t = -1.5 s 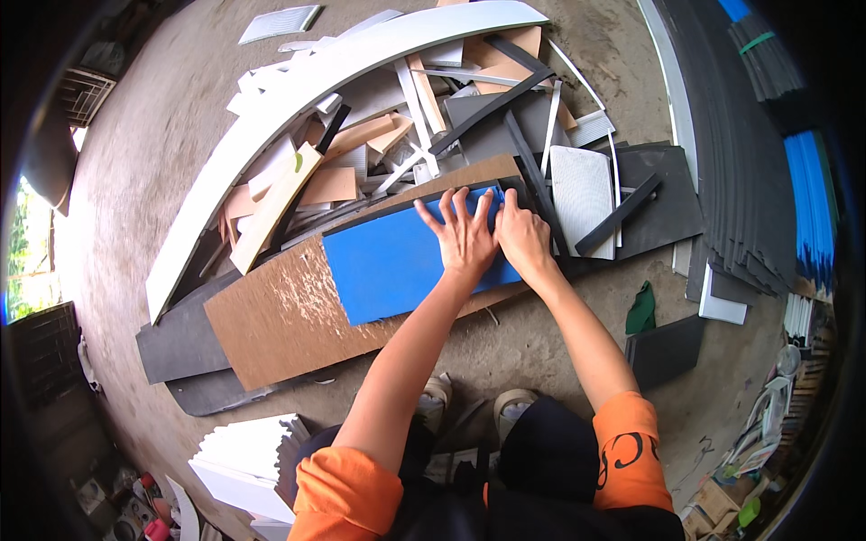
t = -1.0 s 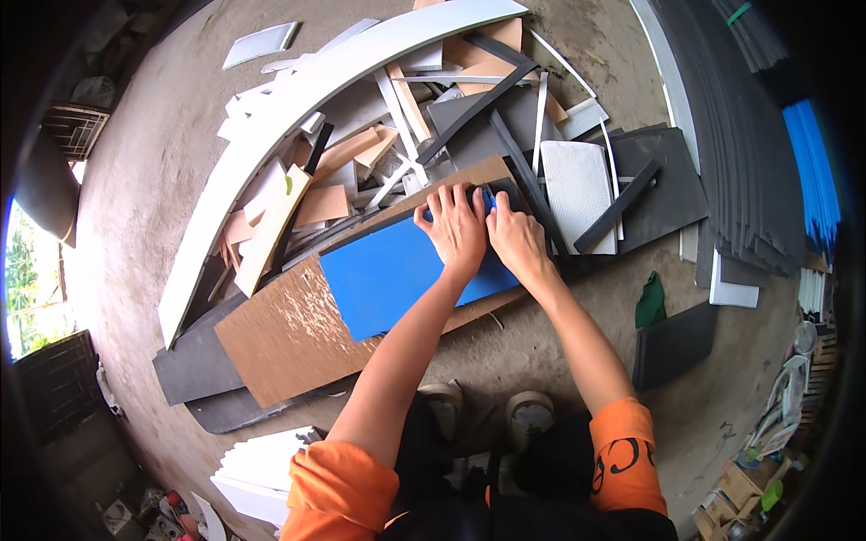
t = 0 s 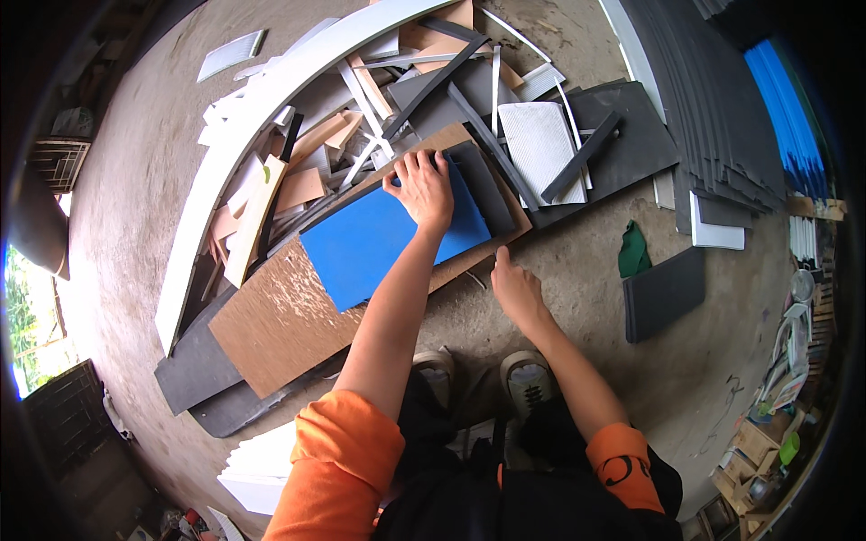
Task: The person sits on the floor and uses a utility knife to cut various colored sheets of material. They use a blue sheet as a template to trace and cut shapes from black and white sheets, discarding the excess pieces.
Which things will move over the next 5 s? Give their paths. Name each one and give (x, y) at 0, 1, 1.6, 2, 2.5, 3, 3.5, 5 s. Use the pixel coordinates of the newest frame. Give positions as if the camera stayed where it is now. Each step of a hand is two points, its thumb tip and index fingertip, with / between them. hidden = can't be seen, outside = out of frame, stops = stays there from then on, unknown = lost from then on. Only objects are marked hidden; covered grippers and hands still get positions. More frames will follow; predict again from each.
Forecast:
blue rectangular template sheet: (392, 233) (388, 237) (391, 240) (394, 234) (390, 235) (391, 236) (390, 231) (291, 272)
blue utility knife: (479, 207) (453, 168) (514, 288) (502, 264) (458, 169) (480, 201) (510, 299) (591, 189)
left hand: (438, 155)/(427, 157) (435, 158)/(427, 160) (434, 160)/(425, 163) (436, 153)/(428, 155) (433, 154)/(426, 160) (437, 154)/(428, 160) (441, 153)/(431, 158) (353, 252)/(326, 229)
right hand: (494, 272)/(504, 263) (456, 171)/(467, 172) (491, 249)/(501, 250) (498, 268)/(508, 270) (459, 170)/(470, 172) (459, 171)/(468, 173) (491, 258)/(500, 260) (550, 174)/(581, 160)

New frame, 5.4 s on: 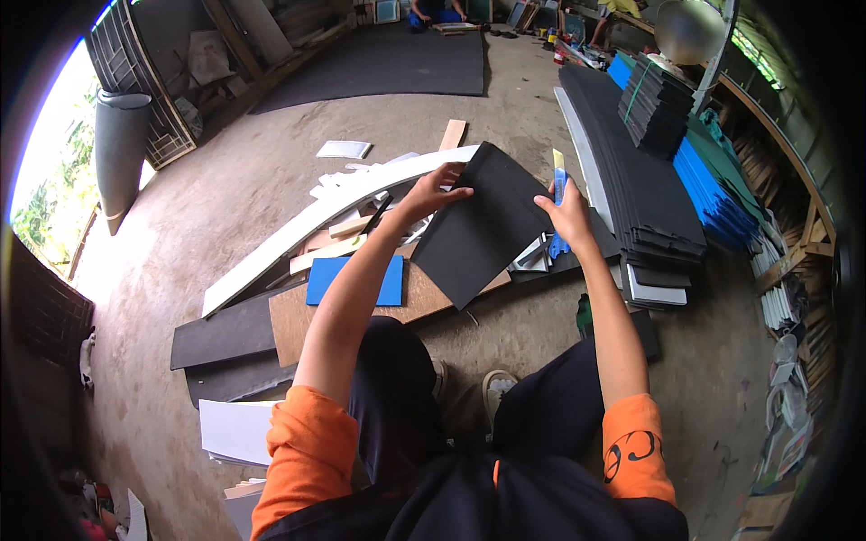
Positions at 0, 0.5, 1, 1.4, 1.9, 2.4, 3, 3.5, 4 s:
blue utility knife: (558, 206) (528, 255) (507, 251) (510, 246) (500, 255) (499, 257) (498, 261) hidden hidden
black rectangular foam sheet: (480, 225) (450, 260) (458, 270) (445, 268) (439, 278) (439, 278) (440, 279) stops
left hand: (470, 194)/(458, 168) (477, 235)/(469, 221) (477, 248)/(471, 236) (484, 246)/(481, 235) (486, 248)/(478, 248) (487, 248)/(476, 249) (485, 257)/(478, 250) (484, 260)/(478, 251) (485, 265)/(479, 260)
right hand: (538, 201)/(554, 192) (517, 236)/(523, 235) (502, 252)/(503, 249) (508, 247)/(513, 252) (499, 260)/(507, 265) (499, 262)/(506, 267) (498, 263)/(504, 268) (499, 267)/(502, 270) (502, 275)/(504, 279)

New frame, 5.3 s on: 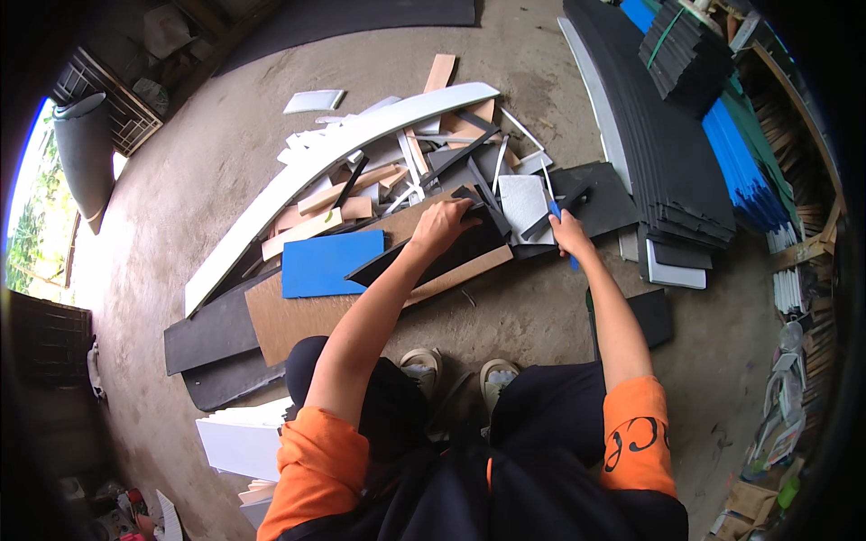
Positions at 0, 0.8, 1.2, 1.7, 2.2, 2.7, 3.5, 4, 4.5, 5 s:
blue rectangular template sheet: (333, 264) (333, 264) (333, 264) (333, 264) (336, 266) (330, 276) (420, 248) (426, 241) stops
blue utility knife: (559, 220) (575, 211) (502, 217) (509, 241) (424, 224) (379, 240) (485, 241) (492, 227) stops
black rectangular foam sheet: (433, 248) (476, 154) (409, 159) (424, 248) (453, 225) stops
left hand: (479, 222)/(471, 206) (330, 169)/(303, 168) (386, 181)/(333, 177) (395, 254)/(378, 227) (367, 289)/(341, 286) (330, 297)/(320, 306) (395, 265)/(384, 255) (405, 267)/(388, 251) (410, 273)/(398, 252) (411, 277)/(398, 255)
right hand: (551, 216)/(557, 224) (571, 169)/(588, 174) (489, 186)/(495, 187) (490, 227)/(493, 230) (422, 227)/(423, 223) (377, 254)/(380, 242) (483, 247)/(488, 231) (476, 243)/(477, 230) (474, 254)/(470, 241) (474, 256)/(470, 244)

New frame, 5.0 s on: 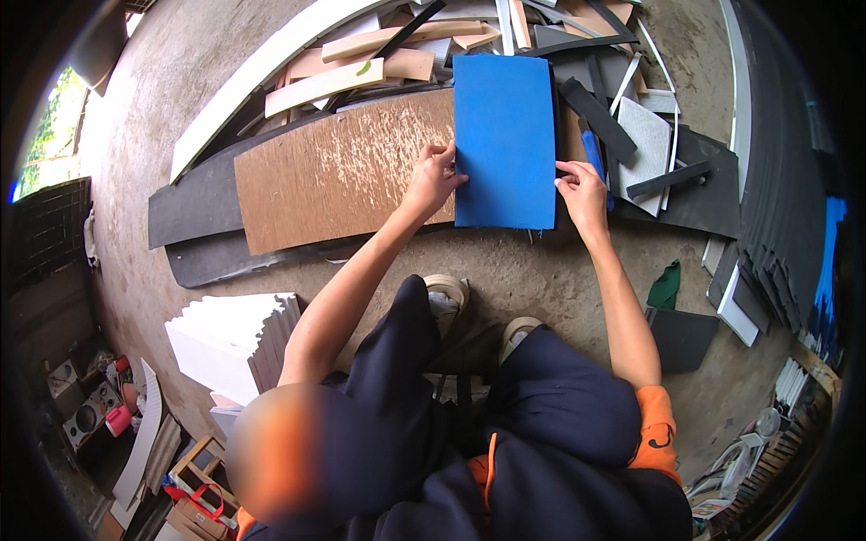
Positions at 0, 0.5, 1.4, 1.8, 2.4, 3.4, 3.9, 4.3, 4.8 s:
left hand: (464, 178)/(454, 142) (465, 178)/(455, 141) (468, 185)/(459, 141) (467, 186)/(455, 142) (474, 151)/(442, 116) (479, 113)/(455, 93) (482, 116)/(450, 70) (476, 113)/(471, 42) (473, 199)/(453, 152)
right hand: (558, 181)/(559, 162) (557, 182)/(558, 163) (557, 182)/(561, 166) (554, 182)/(561, 166) (563, 174)/(571, 151) (550, 156)/(560, 129) (549, 155)/(560, 130) (546, 154)/(556, 130) (543, 152)/(554, 129)

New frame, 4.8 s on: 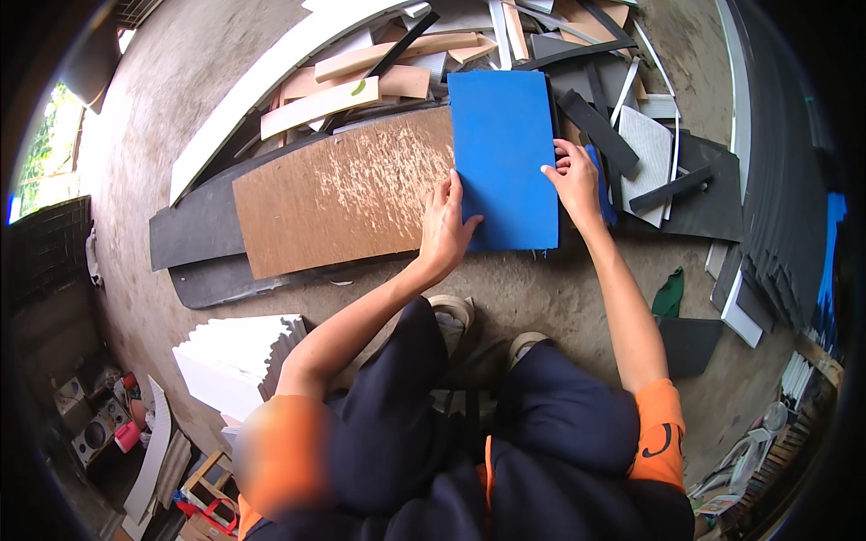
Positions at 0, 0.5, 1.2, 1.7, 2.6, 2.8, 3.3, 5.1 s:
blue utility knife: (599, 183) (599, 183) (593, 161) (561, 88) (560, 302) (578, 321) (555, 94) (568, 145)
right hand: (544, 168)/(555, 143) (544, 166)/(555, 142) (582, 175)/(598, 158) (559, 103)/(569, 106) (557, 295)/(561, 292) (572, 294)/(576, 296) (550, 105)/(559, 112) (545, 117)/(551, 132)

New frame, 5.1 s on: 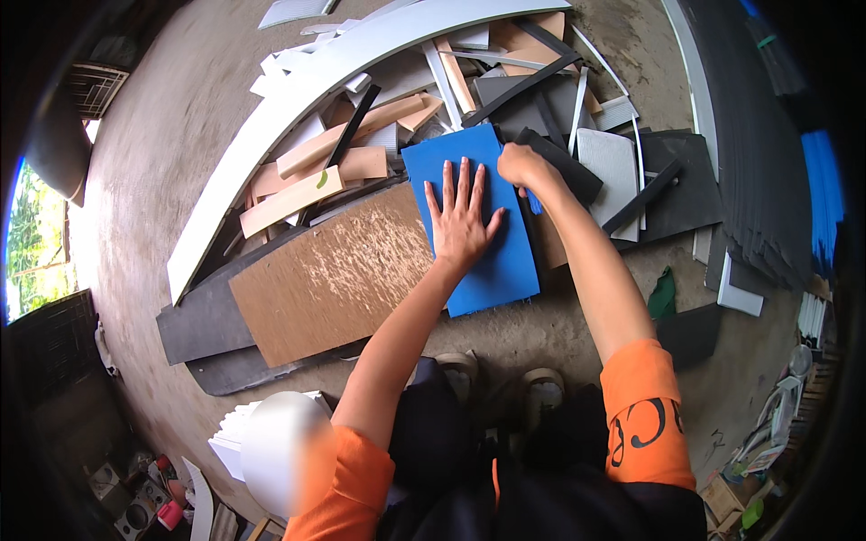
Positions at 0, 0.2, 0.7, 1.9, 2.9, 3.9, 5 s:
blue rectangular template sheet: (472, 220) (469, 224) (472, 219) (472, 218) (437, 211) (432, 346) (432, 346)
blue utility knife: (529, 193) (551, 296) (557, 254) (569, 293) (597, 209) (708, 331) (643, 256)
black rectangular foam sheet: (525, 230) (525, 230) (525, 230) (525, 230) (545, 231) (591, 321) (551, 309)
left hand: (503, 209)/(482, 166) (499, 210)/(477, 169) (499, 205)/(477, 164) (499, 204)/(476, 163) (480, 185)/(436, 145) (578, 232)/(610, 200) (615, 211)/(620, 189)
right hand: (504, 162)/(513, 174) (531, 260)/(536, 262) (548, 231)/(555, 234) (559, 277)/(565, 280) (575, 193)/(597, 190) (719, 326)/(735, 294) (647, 267)/(630, 270)

